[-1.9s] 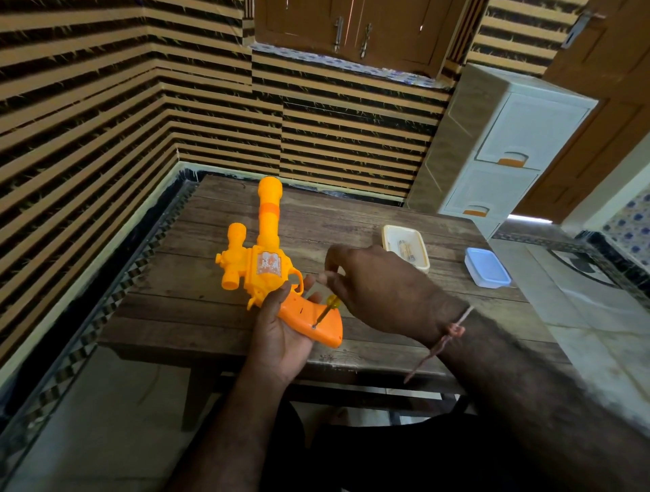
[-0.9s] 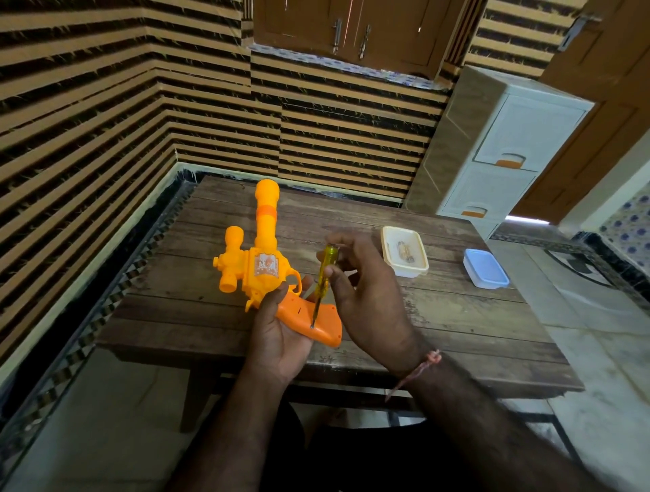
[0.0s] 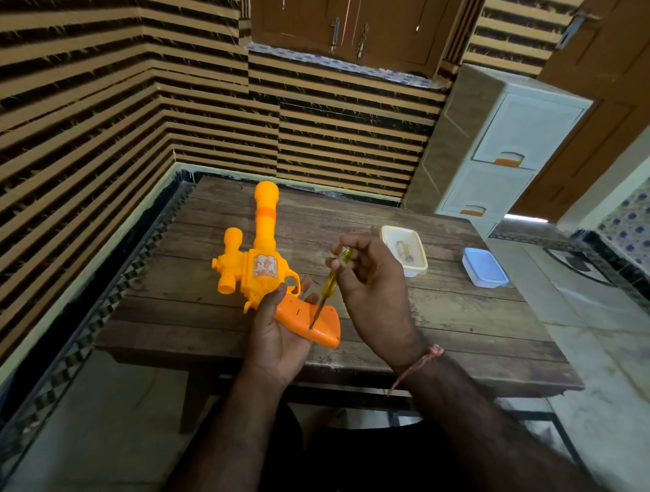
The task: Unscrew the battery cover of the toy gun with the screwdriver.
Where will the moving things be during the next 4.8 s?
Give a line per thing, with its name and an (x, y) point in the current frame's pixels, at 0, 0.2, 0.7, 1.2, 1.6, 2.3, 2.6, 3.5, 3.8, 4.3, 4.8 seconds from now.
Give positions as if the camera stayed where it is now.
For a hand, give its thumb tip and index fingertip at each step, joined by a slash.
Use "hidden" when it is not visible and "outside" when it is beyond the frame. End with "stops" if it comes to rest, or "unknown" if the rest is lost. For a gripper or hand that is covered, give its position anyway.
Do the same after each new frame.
yellow screwdriver: (331, 283) (331, 283) (330, 282) (324, 291) (344, 271) (331, 281) stops
right hand: (334, 261)/(340, 241) (326, 262)/(340, 240) (333, 263)/(342, 237) (326, 283)/(329, 243) (351, 260)/(363, 227) (336, 275)/(344, 242) (332, 277)/(339, 243) (336, 265)/(339, 240) (330, 267)/(341, 245) (335, 267)/(337, 241) (330, 265)/(335, 238)

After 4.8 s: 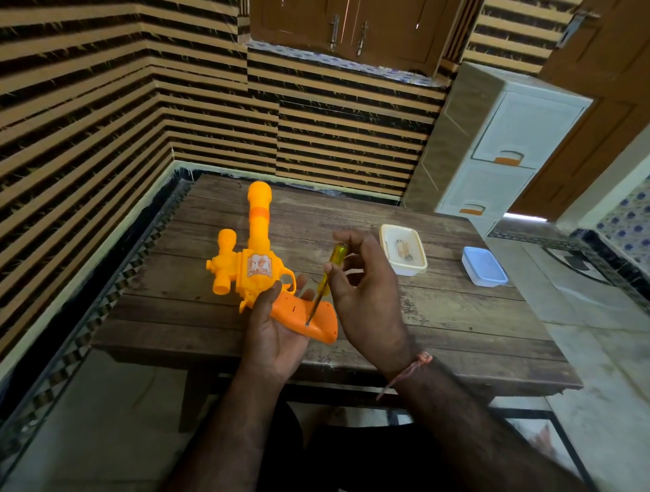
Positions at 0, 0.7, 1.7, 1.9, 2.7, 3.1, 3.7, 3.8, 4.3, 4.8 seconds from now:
orange and yellow toy gun: (259, 270) (256, 269) (254, 268) (254, 267) (244, 267) (245, 253) (257, 244) stops
yellow screwdriver: (326, 280) (328, 281) (334, 283) (341, 278) (352, 288) (338, 294) (338, 287) stops
orange battery cover: (304, 314) (302, 313) (301, 311) (301, 311) (294, 306) (295, 289) (303, 281) stops
left hand: (288, 281)/(292, 273) (285, 282)/(289, 268) (281, 283)/(285, 269) (281, 281)/(288, 266) (275, 275)/(273, 266) (273, 263)/(276, 251) (285, 255)/(282, 243) (286, 255)/(284, 244) (281, 254)/(281, 245) (280, 254)/(280, 244)
right hand: (329, 264)/(335, 237) (334, 265)/(340, 241) (342, 261)/(346, 239) (361, 260)/(361, 237) (369, 295)/(377, 289) (348, 297)/(349, 297) (359, 266)/(357, 262) (356, 268)/(355, 262) (367, 266)/(363, 255) (361, 258)/(357, 254)

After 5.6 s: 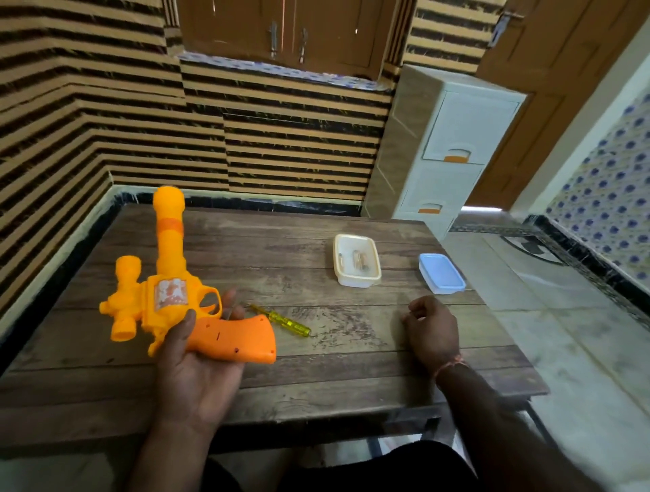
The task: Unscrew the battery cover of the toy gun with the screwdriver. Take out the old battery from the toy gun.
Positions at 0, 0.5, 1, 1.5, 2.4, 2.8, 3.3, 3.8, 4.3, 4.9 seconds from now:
orange and yellow toy gun: (172, 298) (165, 300) (157, 299) (125, 309) (98, 310) (107, 303) (117, 297) (140, 293) (151, 292) (155, 292)
yellow screwdriver: (283, 322) (283, 322) (283, 322) (283, 322) (283, 322) (283, 322) (271, 322) (238, 339) (206, 339) (210, 353)
orange battery cover: (231, 337) (224, 341) (216, 350) (188, 358) (238, 277) (267, 281) (258, 289) stops
AA battery: hidden hidden hidden hidden (185, 330) (188, 327) (179, 347) (190, 355) (197, 358) (199, 357)
AA battery: hidden hidden hidden hidden (184, 340) (187, 338) (173, 357) (183, 367) (187, 367) (191, 366)
left hand: (202, 312)/(211, 284) (191, 316)/(200, 286) (185, 310)/(202, 295) (167, 324)/(213, 298) (134, 314)/(155, 299) (132, 309)/(163, 293) (115, 311)/(166, 305) (135, 307)/(185, 305) (151, 305)/(198, 317) (154, 305)/(202, 311)
right hand: (405, 315)/(407, 310) (419, 309)/(414, 304) (234, 379)/(248, 310) (227, 378)/(213, 328) (262, 278)/(262, 277) (283, 278)/(288, 277) (282, 340)/(280, 320) (210, 363)/(227, 327) (193, 344)/(183, 340) (195, 354)/(189, 343)

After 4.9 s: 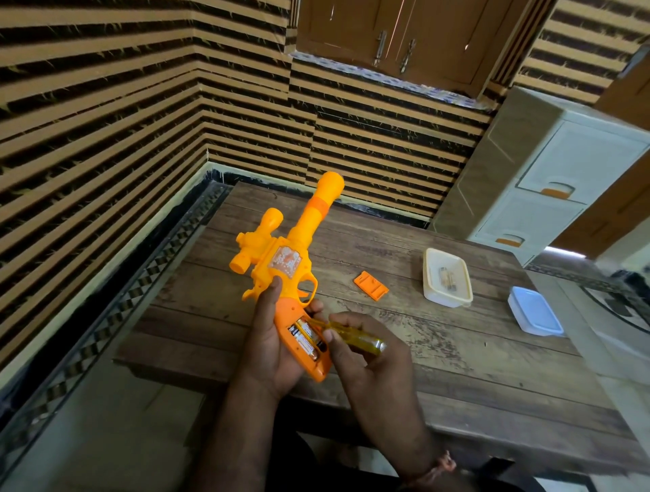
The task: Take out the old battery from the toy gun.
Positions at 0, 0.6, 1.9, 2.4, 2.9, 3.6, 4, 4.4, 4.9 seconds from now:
orange and yellow toy gun: (283, 267) (307, 274) (325, 284) (320, 285) (307, 281) (282, 276) (284, 276) (289, 274) (295, 273)
yellow screwdriver: (347, 335) (338, 270) (355, 279) (340, 280) (367, 276) (396, 305) (394, 312) (415, 328) (353, 344)
AA battery: (311, 335) (322, 349) (333, 360) (333, 361) (321, 347) (368, 339) (390, 335) (401, 332) (401, 332)
AA battery: (303, 341) (310, 354) (321, 365) (320, 361) (311, 352) (299, 342) (300, 341) (302, 345) (307, 348)
left hand: (284, 278)/(316, 293) (301, 282)/(340, 301) (318, 291)/(351, 310) (315, 289)/(345, 311) (307, 282)/(337, 300) (286, 282)/(308, 290) (285, 283)/(309, 290) (288, 281)/(312, 291) (291, 283)/(319, 295)
right hand: (326, 332)/(325, 320) (320, 270)/(329, 301) (339, 278)/(342, 312) (329, 270)/(331, 303) (358, 293)/(345, 296) (389, 320)/(393, 327) (379, 319)/(394, 332) (408, 318)/(399, 336) (337, 347)/(333, 332)

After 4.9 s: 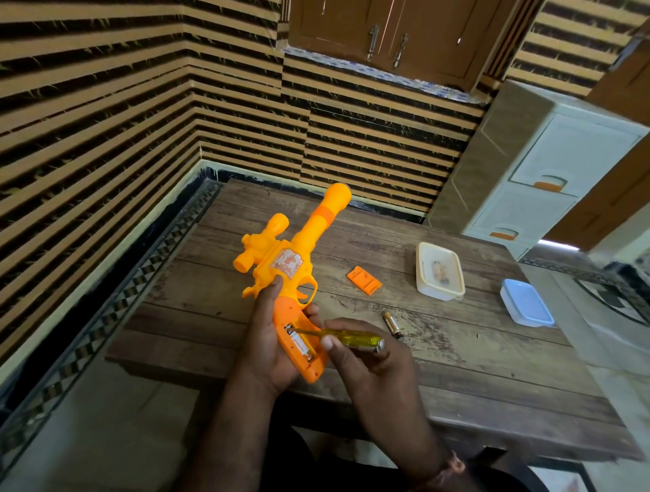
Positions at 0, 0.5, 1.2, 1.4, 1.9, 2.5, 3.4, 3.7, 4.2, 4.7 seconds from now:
orange and yellow toy gun: (286, 268) (296, 269) (299, 275) (291, 270) (289, 272) (280, 269) (280, 259) (281, 260) (288, 261) (300, 268)
yellow screwdriver: (345, 338) (339, 304) (343, 268) (344, 278) (312, 323) (375, 302) (357, 355) (356, 360) (343, 335) (340, 272)
AA battery: (299, 342) (303, 346) (305, 345) (301, 342) hidden hidden (377, 324) (377, 324) (377, 324) hidden
AA battery: hidden hidden hidden hidden hidden (286, 329) (290, 332) (294, 336) (299, 340) (313, 346)
left hand: (282, 278)/(311, 290) (294, 280)/(333, 284) (295, 278)/(329, 296) (288, 277)/(324, 290) (288, 280)/(322, 295) (277, 276)/(301, 285) (281, 273)/(309, 295) (282, 273)/(309, 297) (287, 276)/(317, 288) (295, 275)/(319, 274)
right hand: (327, 340)/(323, 326) (320, 298)/(321, 318) (343, 247)/(331, 273) (329, 286)/(326, 300) (299, 326)/(308, 319) (368, 307)/(377, 313) (331, 340)/(329, 348) (329, 344)/(327, 353) (313, 326)/(310, 320) (320, 263)/(326, 292)

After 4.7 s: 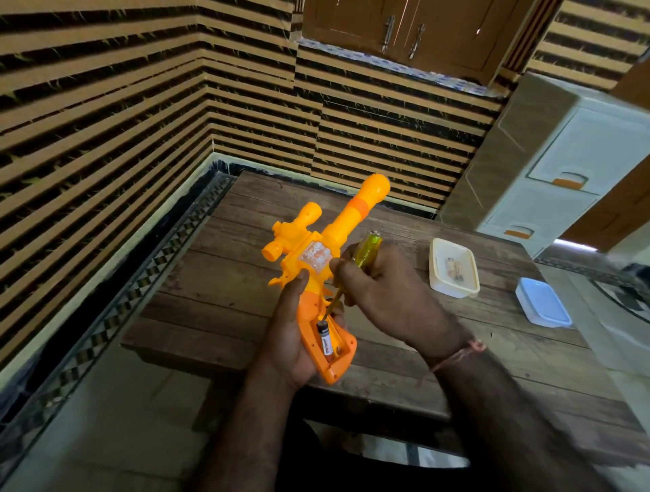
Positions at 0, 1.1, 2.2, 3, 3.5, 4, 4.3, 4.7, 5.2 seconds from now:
orange and yellow toy gun: (314, 261) (305, 260) (303, 260) (311, 264) (303, 260) (304, 258) (288, 253) (284, 250) (278, 253)
yellow screwdriver: (355, 266) (356, 297) (351, 300) (366, 276) (400, 265) (343, 302) (385, 304) (376, 314) (446, 316)
AA battery: (325, 339) (316, 335) (314, 334) (325, 335) (327, 326) (329, 310) (381, 317) (377, 326) (389, 329)
left hand: (309, 267)/(332, 267) (302, 271)/(342, 277) (297, 273)/(351, 282) (321, 278)/(338, 271) (337, 303)/(333, 286) (337, 290)/(339, 283) (301, 267)/(316, 268) (267, 272)/(311, 266) (256, 266)/(306, 272)
right hand: (336, 256)/(340, 285) (329, 284)/(332, 303) (322, 297)/(324, 301) (342, 259)/(341, 289) (375, 250)/(365, 266) (318, 313)/(336, 322) (376, 319)/(389, 323) (376, 319)/(386, 321) (449, 333)/(442, 327)

